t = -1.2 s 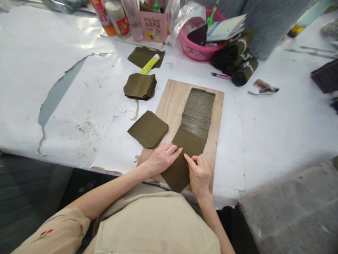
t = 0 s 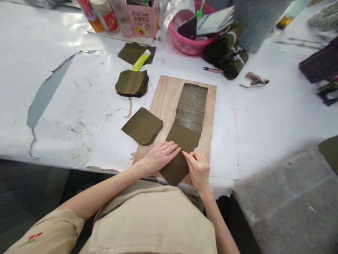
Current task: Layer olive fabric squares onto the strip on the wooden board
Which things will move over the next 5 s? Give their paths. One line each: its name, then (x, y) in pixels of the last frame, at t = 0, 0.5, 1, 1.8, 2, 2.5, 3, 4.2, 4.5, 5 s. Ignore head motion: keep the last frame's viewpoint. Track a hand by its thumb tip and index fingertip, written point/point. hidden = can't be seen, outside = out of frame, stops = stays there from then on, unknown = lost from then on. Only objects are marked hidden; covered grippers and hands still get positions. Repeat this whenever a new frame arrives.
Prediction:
left hand: (173, 154)/(180, 149) (174, 154)/(182, 149) (176, 156)/(183, 152) (179, 158)/(185, 154) (179, 158)/(186, 155) (180, 160)/(187, 156) (180, 160)/(188, 157) (181, 161)/(190, 160) (181, 161)/(190, 160) (182, 162)/(191, 162)
right hand: (188, 157)/(183, 152) (188, 158)/(185, 153) (190, 160)/(186, 154) (192, 164)/(188, 157) (193, 164)/(189, 158) (194, 165)/(190, 159) (195, 166)/(190, 159) (196, 167)/(194, 163) (196, 168)/(193, 164) (198, 170)/(193, 164)

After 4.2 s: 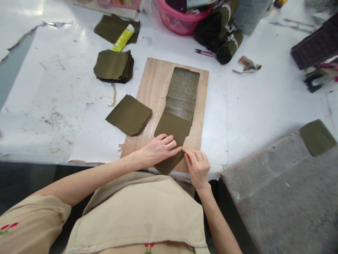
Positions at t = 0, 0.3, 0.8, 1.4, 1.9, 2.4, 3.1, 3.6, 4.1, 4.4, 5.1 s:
left hand: (172, 149)/(181, 148) (172, 150)/(181, 148) (173, 151)/(182, 150) (172, 152)/(184, 150) (167, 146)/(175, 142) (163, 142)/(166, 138) (173, 144)/(174, 142) (168, 140)/(168, 143) (179, 146)/(180, 146) (178, 146)/(177, 147) (173, 143)/(178, 140)
right hand: (187, 155)/(185, 151) (187, 156)/(184, 152) (189, 157)/(184, 152) (193, 159)/(188, 153) (189, 160)/(183, 151) (179, 153)/(183, 148) (178, 148)/(180, 147) (185, 147)/(183, 147) (183, 147)/(181, 148) (181, 148)/(179, 149) (184, 147)/(183, 151)

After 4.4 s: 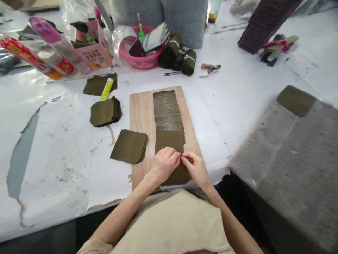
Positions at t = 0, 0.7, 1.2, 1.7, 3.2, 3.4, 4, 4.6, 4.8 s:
olive fabric square: (177, 171) (176, 171) (173, 168) (168, 162) stops
left hand: (178, 156)/(178, 158) (173, 156)/(177, 151) (177, 151)/(181, 150) (178, 159)/(180, 157) (177, 163)/(182, 163) (177, 163)/(182, 164) (177, 164)/(182, 163) (177, 164)/(181, 163) (176, 164)/(179, 163)
right hand: (181, 157)/(180, 159) (184, 155)/(185, 159) (185, 158)/(188, 158) (188, 166)/(190, 163) (188, 166)/(185, 164) (187, 166)/(186, 165) (188, 167)/(187, 165) (190, 167)/(187, 163) (189, 167)/(183, 160)

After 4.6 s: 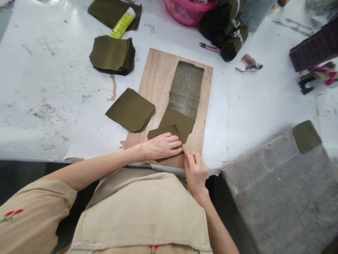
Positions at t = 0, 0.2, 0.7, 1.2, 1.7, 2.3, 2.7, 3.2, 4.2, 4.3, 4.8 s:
olive fabric square: (165, 143) (165, 142) (165, 143) (166, 144) (166, 145) (189, 153) (180, 153) (178, 150) (173, 149) (172, 149) (187, 133)
left hand: (176, 150)/(180, 150) (176, 150)/(178, 149) (176, 149)/(177, 148) (172, 148)/(176, 147) (169, 145)/(171, 145) unknown
right hand: (187, 157)/(185, 152) (186, 157)/(183, 148) (188, 162)/(183, 153) (190, 160)/(186, 154) (178, 142)/(180, 146) (195, 147)/(193, 145) (200, 145)/(195, 145) (195, 143)/(192, 144) (192, 141)/(188, 143) (190, 141)/(187, 141) (185, 147)/(182, 143)

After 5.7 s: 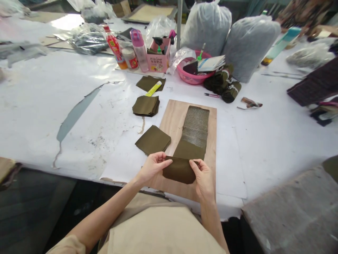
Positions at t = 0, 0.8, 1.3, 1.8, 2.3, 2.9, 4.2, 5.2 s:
olive fabric square: (180, 170) (179, 171) (178, 171) (175, 172) (176, 174) (175, 176) (178, 176) (185, 175)
left hand: (173, 161)/(167, 163) (172, 158)/(166, 163) (175, 163)/(174, 159) (174, 162)/(173, 162) (174, 163)/(173, 163) (174, 162)/(171, 164) (179, 165)/(178, 163) (183, 168)/(183, 158)
right hand: (191, 161)/(191, 163) (198, 159)/(190, 162) (191, 161)/(188, 166) (190, 162)/(188, 167) (190, 163)/(188, 168) (189, 163)/(187, 171) (192, 163)/(190, 173) (190, 171)/(187, 166)

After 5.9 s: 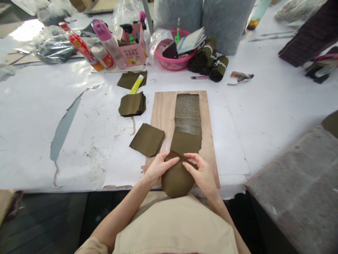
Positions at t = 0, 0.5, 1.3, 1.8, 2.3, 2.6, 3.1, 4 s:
left hand: (180, 159)/(181, 157) (178, 155)/(181, 158) (180, 160)/(180, 158) (181, 161)/(183, 158) (180, 164)/(183, 160) (181, 165)/(184, 161) (182, 165)/(185, 160) (183, 162)/(182, 163)

